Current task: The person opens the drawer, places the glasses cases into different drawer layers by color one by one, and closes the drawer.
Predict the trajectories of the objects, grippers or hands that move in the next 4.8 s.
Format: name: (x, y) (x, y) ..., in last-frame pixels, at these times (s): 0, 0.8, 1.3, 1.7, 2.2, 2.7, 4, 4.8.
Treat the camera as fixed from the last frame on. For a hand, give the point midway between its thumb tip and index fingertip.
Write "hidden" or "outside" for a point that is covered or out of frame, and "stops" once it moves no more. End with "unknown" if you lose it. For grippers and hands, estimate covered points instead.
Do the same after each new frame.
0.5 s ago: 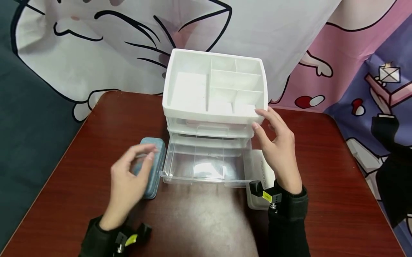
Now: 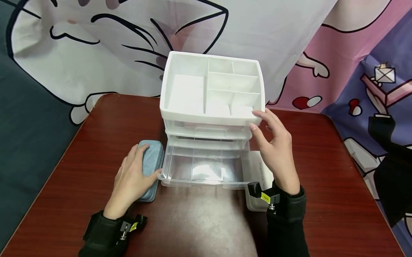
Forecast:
light blue glasses case: (145, 168) (147, 169) (143, 167) (139, 165) (135, 160) (143, 157) (173, 153) (189, 154)
left hand: (149, 157) (145, 157) (142, 156) (139, 153) (134, 150) (142, 150) (172, 150) (187, 154)

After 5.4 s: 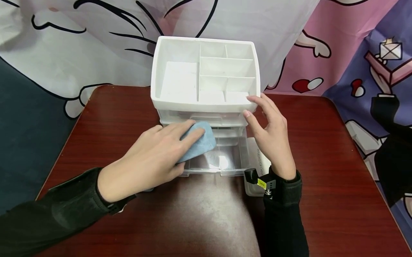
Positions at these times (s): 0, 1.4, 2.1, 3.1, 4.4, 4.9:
light blue glasses case: (186, 144) (200, 149) (204, 143) stops
left hand: (188, 147) (210, 152) (216, 149) (214, 146) (205, 161) (207, 168)

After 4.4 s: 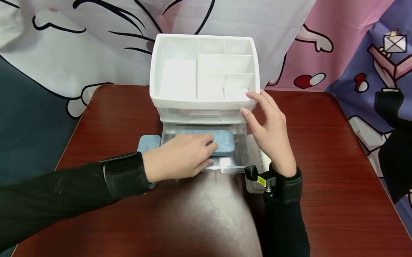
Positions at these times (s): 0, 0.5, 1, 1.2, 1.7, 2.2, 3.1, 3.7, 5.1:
light blue glasses case: (205, 142) (205, 142) (205, 142) (205, 142) (204, 141) (205, 138) (205, 133) (205, 131) (205, 128)

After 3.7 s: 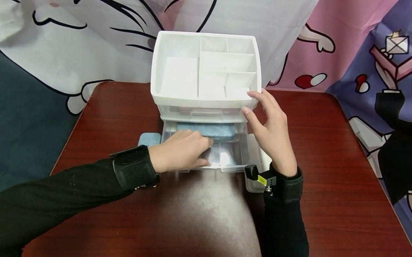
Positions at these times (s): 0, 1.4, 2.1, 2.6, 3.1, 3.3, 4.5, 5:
left hand: (201, 159) (207, 152) (202, 153) (199, 148) (190, 149) (184, 148) (160, 149) (149, 145)

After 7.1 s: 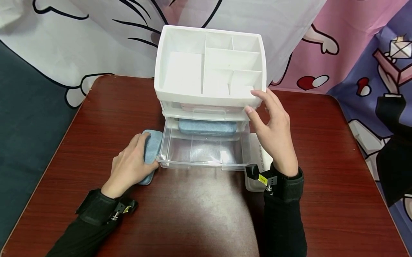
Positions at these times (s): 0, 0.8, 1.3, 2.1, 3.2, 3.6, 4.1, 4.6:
light blue glasses case: (147, 156) (144, 152) (134, 142) (133, 138) (161, 136) (174, 138) (184, 138) (188, 137)
left hand: (148, 146) (143, 143) (133, 135) (132, 133) (158, 137) (172, 141) (181, 140) (186, 139)

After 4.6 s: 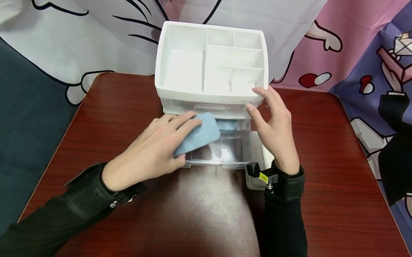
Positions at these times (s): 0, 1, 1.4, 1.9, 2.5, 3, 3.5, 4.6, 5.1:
light blue glasses case: (189, 136) (201, 137) (203, 140) (206, 141) (211, 142) stops
left hand: (187, 137) (204, 139) (206, 143) (209, 142) (212, 144) (212, 146) (213, 146) (214, 148) (214, 155)

